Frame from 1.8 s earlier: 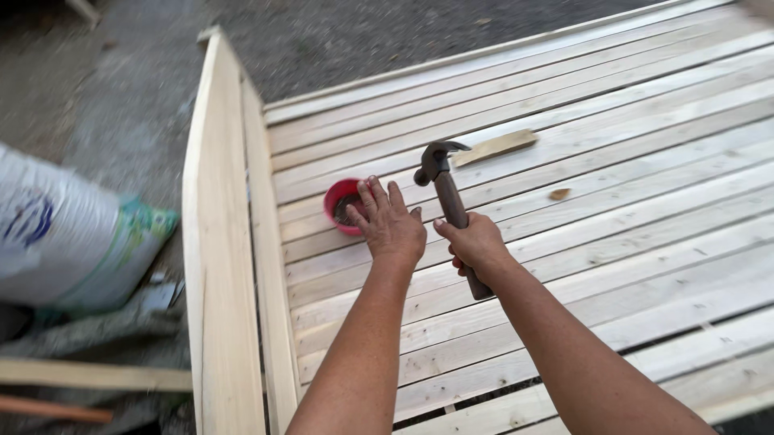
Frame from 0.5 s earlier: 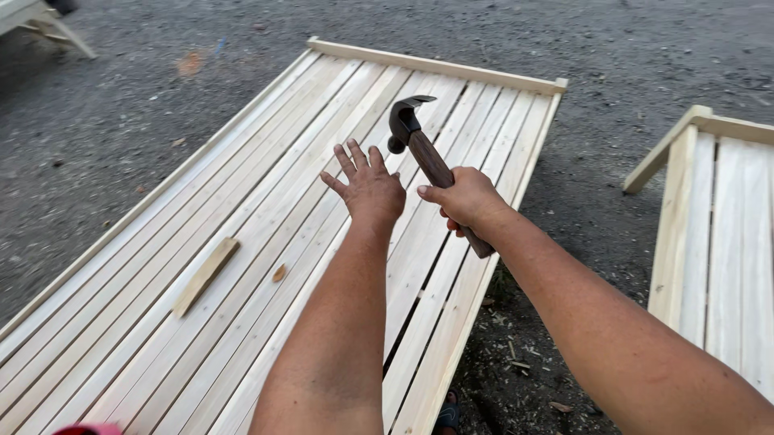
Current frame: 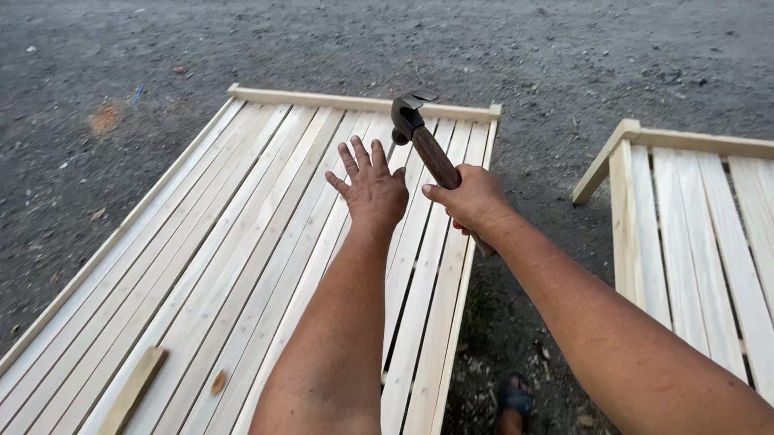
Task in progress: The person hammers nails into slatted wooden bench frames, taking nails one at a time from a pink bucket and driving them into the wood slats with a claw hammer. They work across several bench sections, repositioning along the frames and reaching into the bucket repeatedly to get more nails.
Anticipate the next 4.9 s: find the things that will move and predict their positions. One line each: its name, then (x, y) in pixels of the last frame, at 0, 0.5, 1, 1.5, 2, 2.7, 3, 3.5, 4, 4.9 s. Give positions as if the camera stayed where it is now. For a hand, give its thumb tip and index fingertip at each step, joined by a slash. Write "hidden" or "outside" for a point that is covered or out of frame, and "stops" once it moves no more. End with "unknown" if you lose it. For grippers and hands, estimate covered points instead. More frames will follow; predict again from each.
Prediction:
claw hammer with wooden handle: (438, 163) (490, 98) (471, 48) outside outside outside outside outside (173, 13) (46, 46)
left hand: (399, 173)/(374, 143) (445, 123)/(420, 95) (429, 72)/(409, 41) (447, 27)/(427, 1) (439, 10)/outside (364, 10)/outside (325, 14)/(290, 2) (246, 35)/(205, 28) (169, 53)/(123, 49) (55, 93)/outside
right hand: (424, 190)/(446, 197) (476, 126)/(492, 129) (461, 72)/(476, 72) (487, 21)/(503, 21) outside outside outside (263, 14)/(269, 17) (190, 25)/(194, 26) (68, 56)/(75, 60)

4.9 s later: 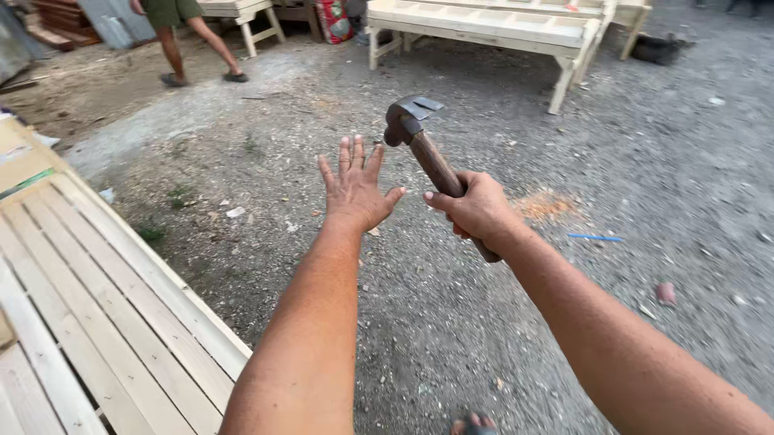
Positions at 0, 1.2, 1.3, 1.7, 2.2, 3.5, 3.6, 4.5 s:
claw hammer with wooden handle: (439, 172) (189, 137) (169, 137) (74, 140) outside outside outside (6, 278)
pink bucket of nails: hidden outside outside outside outside outside outside (6, 294)
left hand: (403, 191)/(378, 144) (166, 173)/(114, 156) (145, 175)/(91, 159) (71, 184)/(5, 178) outside (31, 299)/outside (38, 301)/(7, 331) (104, 317)/(95, 331)
right hand: (425, 198)/(444, 202) (185, 155)/(202, 159) (163, 155)/(182, 159) (77, 156)/(98, 161) outside/(11, 184) outside/(4, 258) outside/(6, 258) (18, 286)/(37, 281)

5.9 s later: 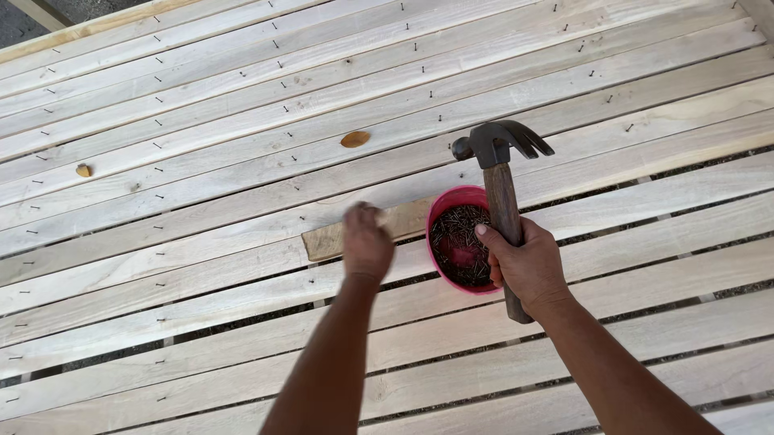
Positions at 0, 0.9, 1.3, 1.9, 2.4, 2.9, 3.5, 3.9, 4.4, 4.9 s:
claw hammer with wooden handle: (504, 211) (518, 220) (530, 242) (531, 256) (537, 240) (533, 234) (519, 254) (510, 253) (519, 248) (524, 254)
pink bucket of nails: (469, 239) (469, 239) (422, 233) (378, 232) stops
short wooden block: (369, 230) (327, 176) stops
small metal nail: hidden hidden hidden hidden hidden hidden hidden (379, 220) (386, 219) (435, 209)
left hand: (377, 227)/(378, 212) (406, 186)/(403, 176) (456, 264)/(425, 222) (417, 258)/(406, 220) (405, 246)/(396, 226) (386, 236)/(379, 211) (373, 233)/(376, 228) (375, 222)/(380, 217) (380, 221)/(384, 212) (433, 215)/(434, 207)
right hand: (478, 228)/(489, 245) (491, 235)/(501, 251) (504, 257)/(514, 274) (505, 272)/(516, 288) (514, 254)/(522, 268) (513, 250)/(528, 265) (500, 269)/(516, 284) (494, 270)/(512, 281) (503, 263)/(518, 277) (506, 269)/(521, 285)

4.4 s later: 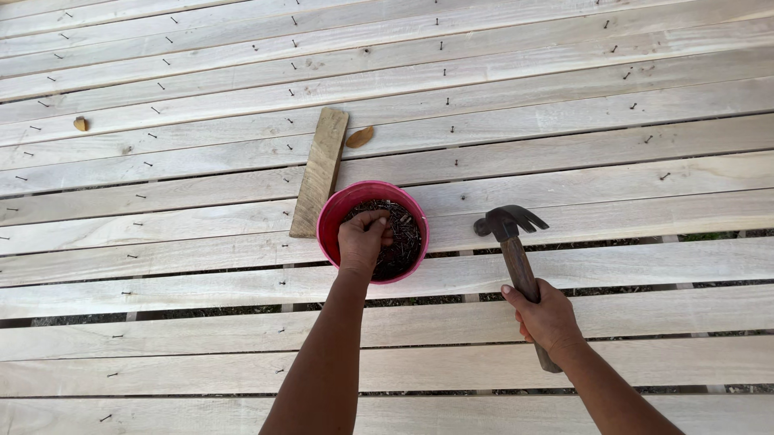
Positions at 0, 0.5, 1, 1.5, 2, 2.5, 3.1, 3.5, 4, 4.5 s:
claw hammer with wooden handle: (521, 275) (525, 283) (524, 289) (525, 294) (525, 295) (512, 288) (526, 279) (515, 278) (521, 271) (529, 278)
small metal nail: (388, 220) (440, 213) (467, 232) (464, 235) (466, 235) (463, 232) stops
left hand: (382, 220)/(388, 212) (435, 226)/(437, 218) (463, 237)/(466, 234) (464, 243)/(465, 240) (465, 243)/(466, 240) (464, 244)/(463, 242) (461, 256)/(454, 230) (450, 273)/(453, 245) (458, 270)/(456, 247) (458, 267)/(456, 247)
right hand: (501, 288)/(515, 305) (503, 295)/(516, 314) (502, 301)/(522, 321) (502, 309)/(522, 325) (503, 313)/(521, 328) (494, 309)/(514, 320) (503, 298)/(520, 307) (500, 301)/(517, 307) (506, 296)/(519, 292) (508, 296)/(517, 296)

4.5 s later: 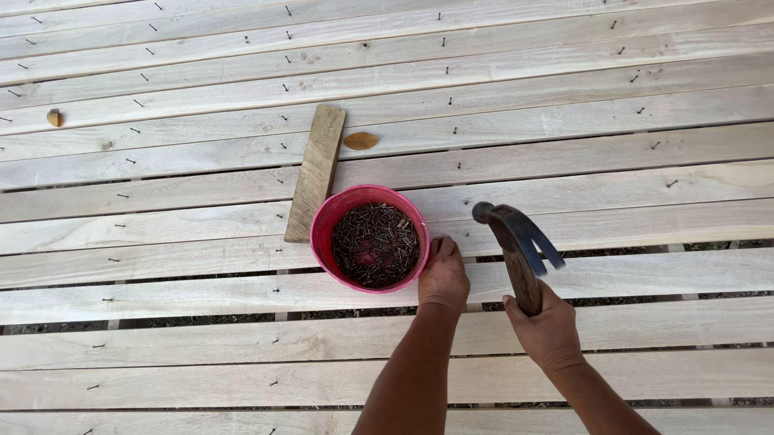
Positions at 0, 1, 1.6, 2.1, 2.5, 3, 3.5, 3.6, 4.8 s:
claw hammer with wooden handle: (525, 280) (522, 288) (523, 287) (522, 295) (529, 311) (526, 308) (529, 306) (530, 305) (532, 312)
small metal nail: hidden hidden (401, 229) (471, 247) (463, 268) (472, 264) stops
left hand: (453, 268)/(451, 247) (411, 241)/(414, 236) (395, 228)/(393, 220) (468, 243)/(474, 239) (461, 269)/(461, 263) (471, 265)/(470, 261) stops
right hand: (504, 298)/(513, 297) (508, 308)/(518, 310) (507, 307)/(517, 315) (506, 313)/(518, 314) (513, 333)/(527, 328) (510, 332)/(525, 326) (505, 328)/(523, 338) (507, 327)/(524, 340) (511, 331)/(526, 344)

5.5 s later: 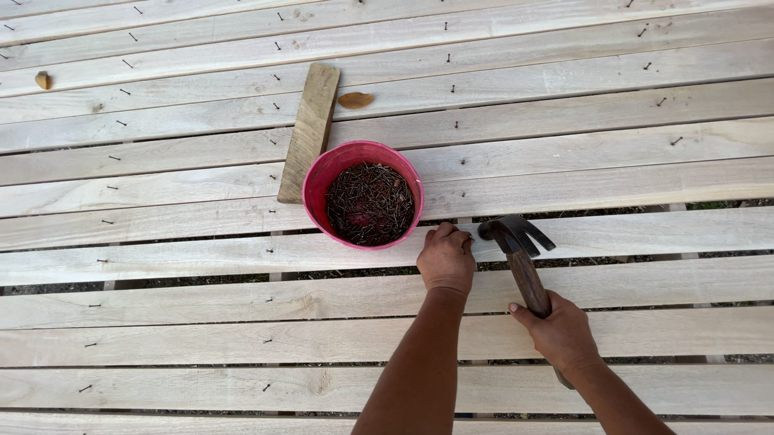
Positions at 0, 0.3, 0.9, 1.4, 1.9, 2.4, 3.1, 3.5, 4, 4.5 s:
claw hammer with wooden handle: (530, 286) (533, 293) (527, 290) (521, 284) (524, 287) (528, 287) (530, 288) (528, 288) (531, 284) (547, 292)
small metal nail: hidden hidden hidden hidden hidden hidden hidden (392, 193) (402, 190) (469, 246)
left hand: (468, 242)/(469, 240) (469, 242)/(469, 240) (449, 246)/(451, 244) (450, 246)/(453, 243) (470, 238)/(475, 233) (400, 205)/(401, 193) (389, 197)/(392, 192) (391, 195)/(390, 189) (400, 190)/(399, 186) (461, 245)/(465, 240)

